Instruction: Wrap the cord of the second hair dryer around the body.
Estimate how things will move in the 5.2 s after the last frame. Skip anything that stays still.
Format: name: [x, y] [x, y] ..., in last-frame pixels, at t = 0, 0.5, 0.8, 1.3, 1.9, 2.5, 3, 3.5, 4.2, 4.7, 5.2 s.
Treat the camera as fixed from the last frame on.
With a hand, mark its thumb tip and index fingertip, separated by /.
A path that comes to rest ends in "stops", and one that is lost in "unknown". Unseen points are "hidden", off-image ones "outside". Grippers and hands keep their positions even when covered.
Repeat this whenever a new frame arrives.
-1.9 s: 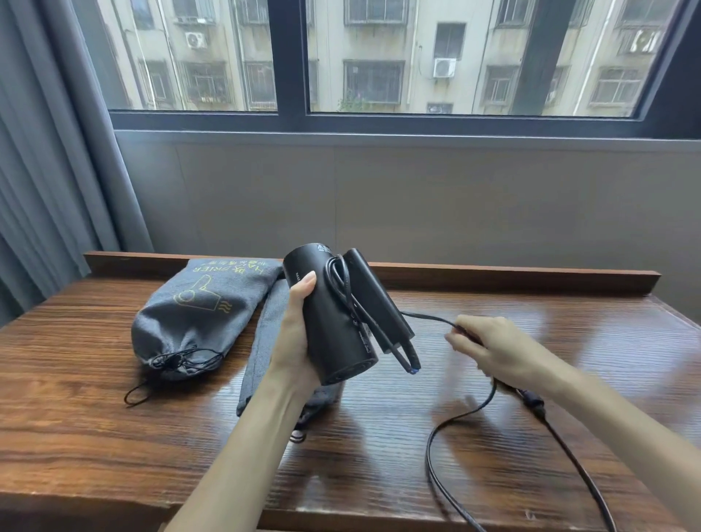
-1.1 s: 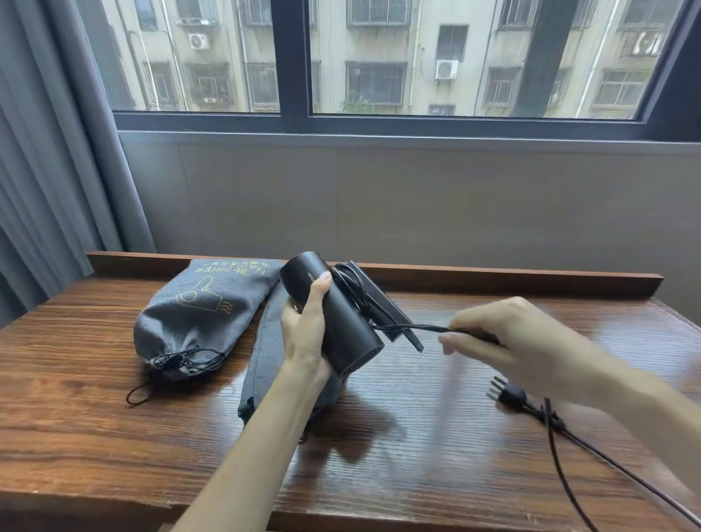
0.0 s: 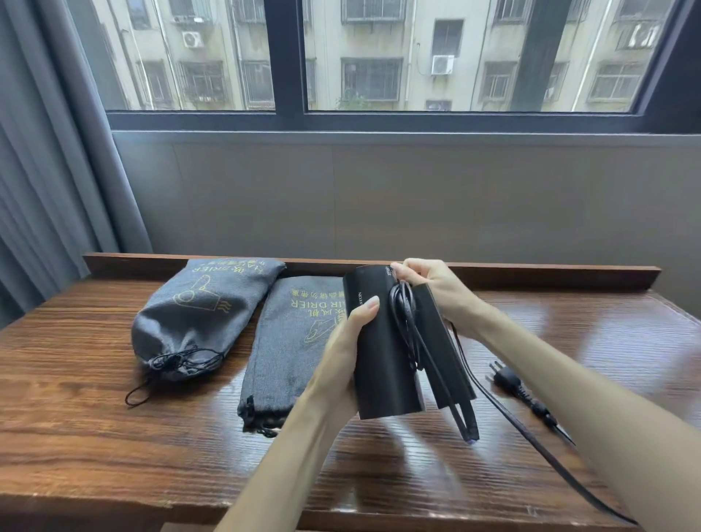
black hair dryer with cord: [396, 342] [362, 312] [347, 312] [365, 324] [401, 331] [357, 312] [359, 318] [407, 368] [407, 368] [402, 369] [397, 375]
left hand: [383, 306]/[408, 308] [344, 271]/[365, 281] [336, 276]/[335, 283] [366, 292]/[353, 291] [387, 293]/[403, 295] [333, 275]/[354, 277] [354, 282]/[345, 284] [405, 330]/[409, 319] [400, 330]/[423, 340] [389, 325]/[417, 337] [383, 333]/[408, 343]
right hand: [387, 263]/[397, 292] [404, 353]/[407, 367] [425, 389]/[440, 415] [435, 290]/[443, 295] [405, 247]/[407, 260] [430, 363]/[446, 382] [449, 400]/[441, 399] [420, 312]/[413, 315] [423, 297]/[428, 308] [472, 301]/[426, 319] [457, 294]/[413, 324]

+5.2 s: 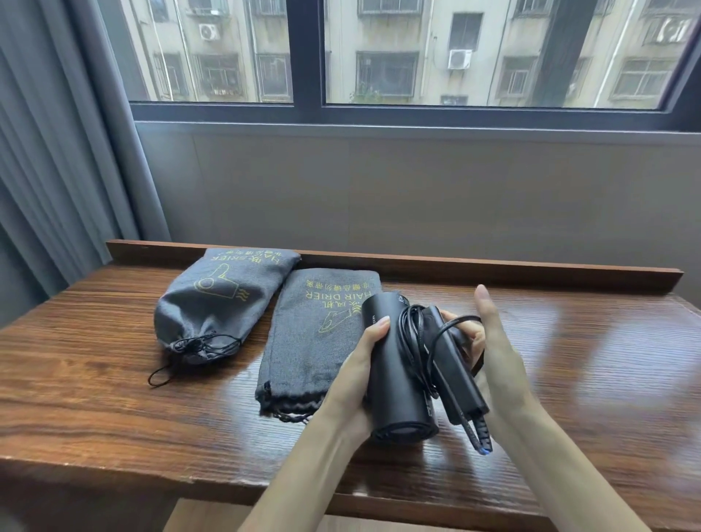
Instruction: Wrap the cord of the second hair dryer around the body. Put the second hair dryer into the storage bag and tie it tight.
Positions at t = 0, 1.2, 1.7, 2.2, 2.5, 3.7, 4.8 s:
black hair dryer with cord: [412, 366] [458, 366] [451, 397] [386, 428] [400, 402] [358, 370] [356, 383]
gray drawstring storage bag: [318, 336] [325, 324] [341, 337] [362, 322] [344, 319] [346, 312] [353, 307]
left hand: [400, 324]/[423, 336] [331, 397]/[358, 357] [335, 313]/[316, 335] [350, 306]/[354, 309] [326, 335]/[342, 318] [374, 422]/[349, 320] [384, 309]/[394, 310]
right hand: [476, 288]/[429, 317] [475, 342]/[451, 340] [467, 370]/[435, 371] [370, 390]/[358, 405] [402, 365]/[386, 379] [392, 333]/[372, 338] [374, 342]/[370, 343]

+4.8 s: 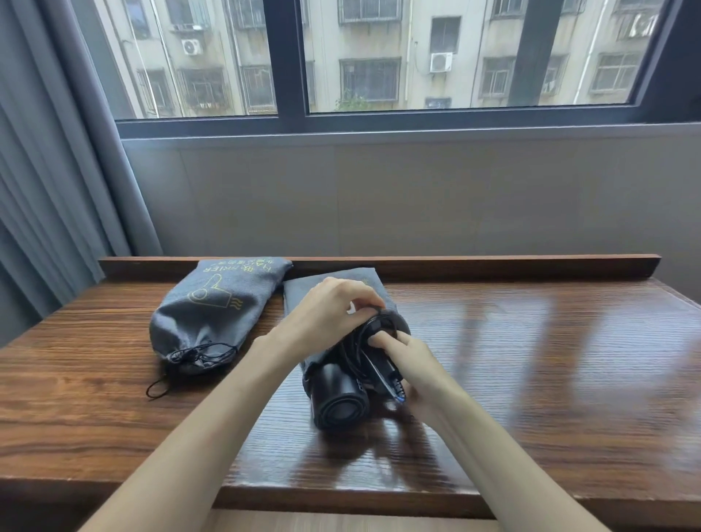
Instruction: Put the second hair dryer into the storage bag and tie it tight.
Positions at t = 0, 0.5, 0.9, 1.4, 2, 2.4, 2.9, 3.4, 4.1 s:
black hair dryer with cord: [350, 382] [346, 381] [345, 378] [351, 362] [350, 353] hidden hidden hidden [356, 296]
gray drawstring storage bag: [342, 307] [339, 304] [341, 307] [338, 316] [338, 314] [343, 314] [340, 311] [346, 311] [364, 293]
left hand: [373, 308]/[383, 309] [375, 319]/[391, 317] [365, 317]/[372, 315] [345, 384]/[327, 325] [324, 351]/[309, 335] [308, 365]/[304, 337] [303, 354]/[312, 350] [305, 358]/[316, 339] [311, 277]/[316, 279]
right hand: [365, 341]/[361, 342] [370, 333]/[363, 344] [367, 367]/[370, 354] [389, 354]/[388, 360] [365, 340]/[367, 323] [376, 330]/[393, 325] [375, 353]/[365, 326] [387, 321]/[407, 335] [416, 271]/[420, 289]

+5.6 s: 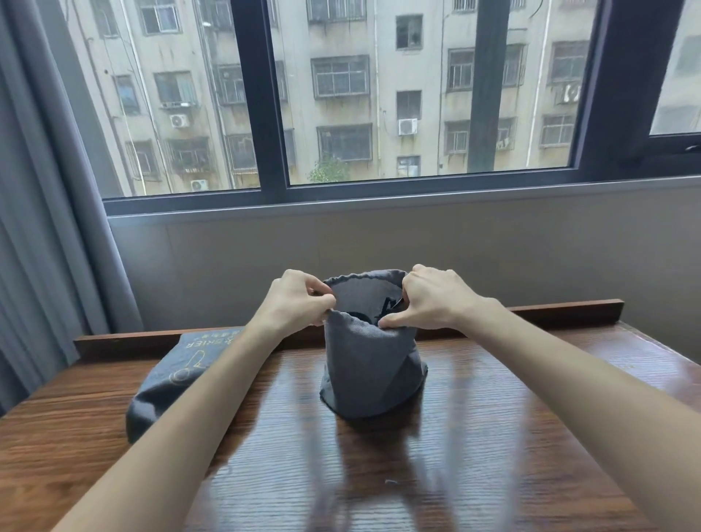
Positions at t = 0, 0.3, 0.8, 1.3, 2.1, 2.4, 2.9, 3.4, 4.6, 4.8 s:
left hand: [322, 300]/[336, 300] [326, 325]/[333, 306] [313, 292]/[316, 300] [311, 293]/[313, 285] [285, 297]/[279, 321] [285, 284]/[282, 308] [346, 319]/[321, 275] [330, 294]/[318, 314] [321, 313]/[323, 336] [328, 327]/[328, 346]
right hand: [380, 321]/[415, 307] [404, 325]/[405, 327] [410, 267]/[413, 275] [435, 245]/[432, 256] [461, 255]/[457, 265] [423, 273]/[421, 296] [428, 261]/[416, 277] [446, 254]/[438, 263] [409, 308]/[417, 325] [395, 309]/[409, 333]

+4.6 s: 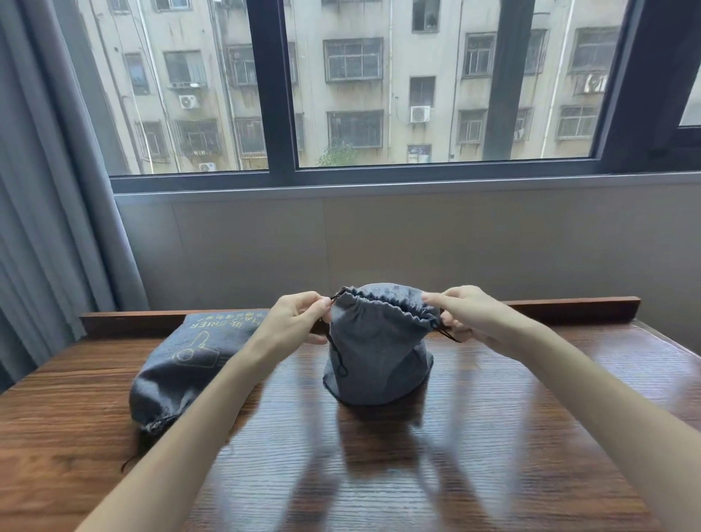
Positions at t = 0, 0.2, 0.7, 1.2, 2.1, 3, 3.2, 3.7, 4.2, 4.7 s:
gray drawstring storage bag: [378, 344] [378, 345] [370, 330] [381, 359] [369, 370] [370, 374] [368, 375] [369, 369] [364, 366] [365, 362]
left hand: [328, 298]/[329, 321] [335, 312]/[334, 332] [331, 306]/[331, 320] [334, 346]/[332, 369] [317, 402]/[318, 424] [318, 428]/[293, 460] [317, 426]/[305, 465] [380, 438]/[395, 465] [387, 439]/[409, 455] [367, 436]/[394, 456]
right hand: [418, 296]/[426, 315] [404, 297]/[418, 322] [393, 290]/[383, 304] [418, 376]/[416, 382] [439, 395]/[428, 383] [432, 435]/[464, 455] [429, 448]/[451, 465] [376, 442]/[393, 458] [367, 435]/[387, 439] [317, 428]/[311, 408]

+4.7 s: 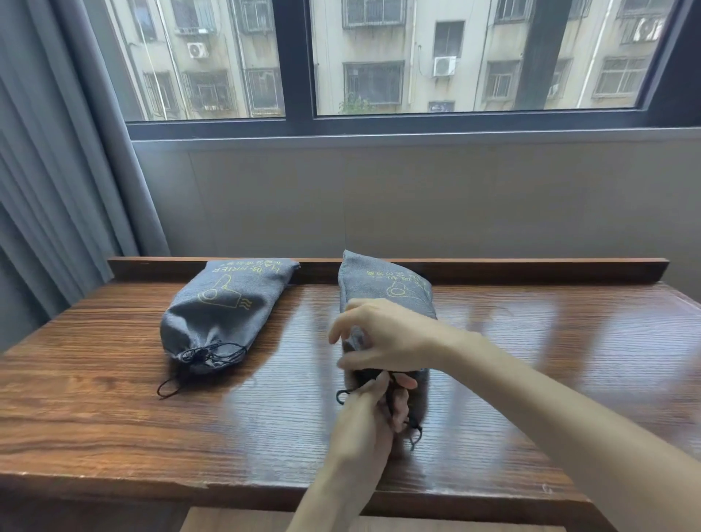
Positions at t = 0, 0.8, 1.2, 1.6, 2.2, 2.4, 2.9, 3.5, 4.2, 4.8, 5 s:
left hand: [383, 372]/[410, 389] [392, 384]/[411, 398] [383, 378]/[406, 400] [340, 376]/[335, 392] [398, 331]/[399, 337] [383, 337]/[387, 337] [396, 353]/[403, 355] [383, 345]/[391, 354] [396, 370]/[402, 387] [391, 366]/[397, 381] [389, 362]/[395, 373]
right hand: [337, 361]/[331, 344] [402, 383]/[372, 379] [393, 372]/[405, 383] [444, 351]/[461, 369] [397, 354]/[405, 374] [395, 335]/[392, 348] [413, 342]/[408, 357] [454, 375]/[463, 397] [380, 349]/[387, 359] [377, 340]/[378, 344] [388, 324]/[386, 317]

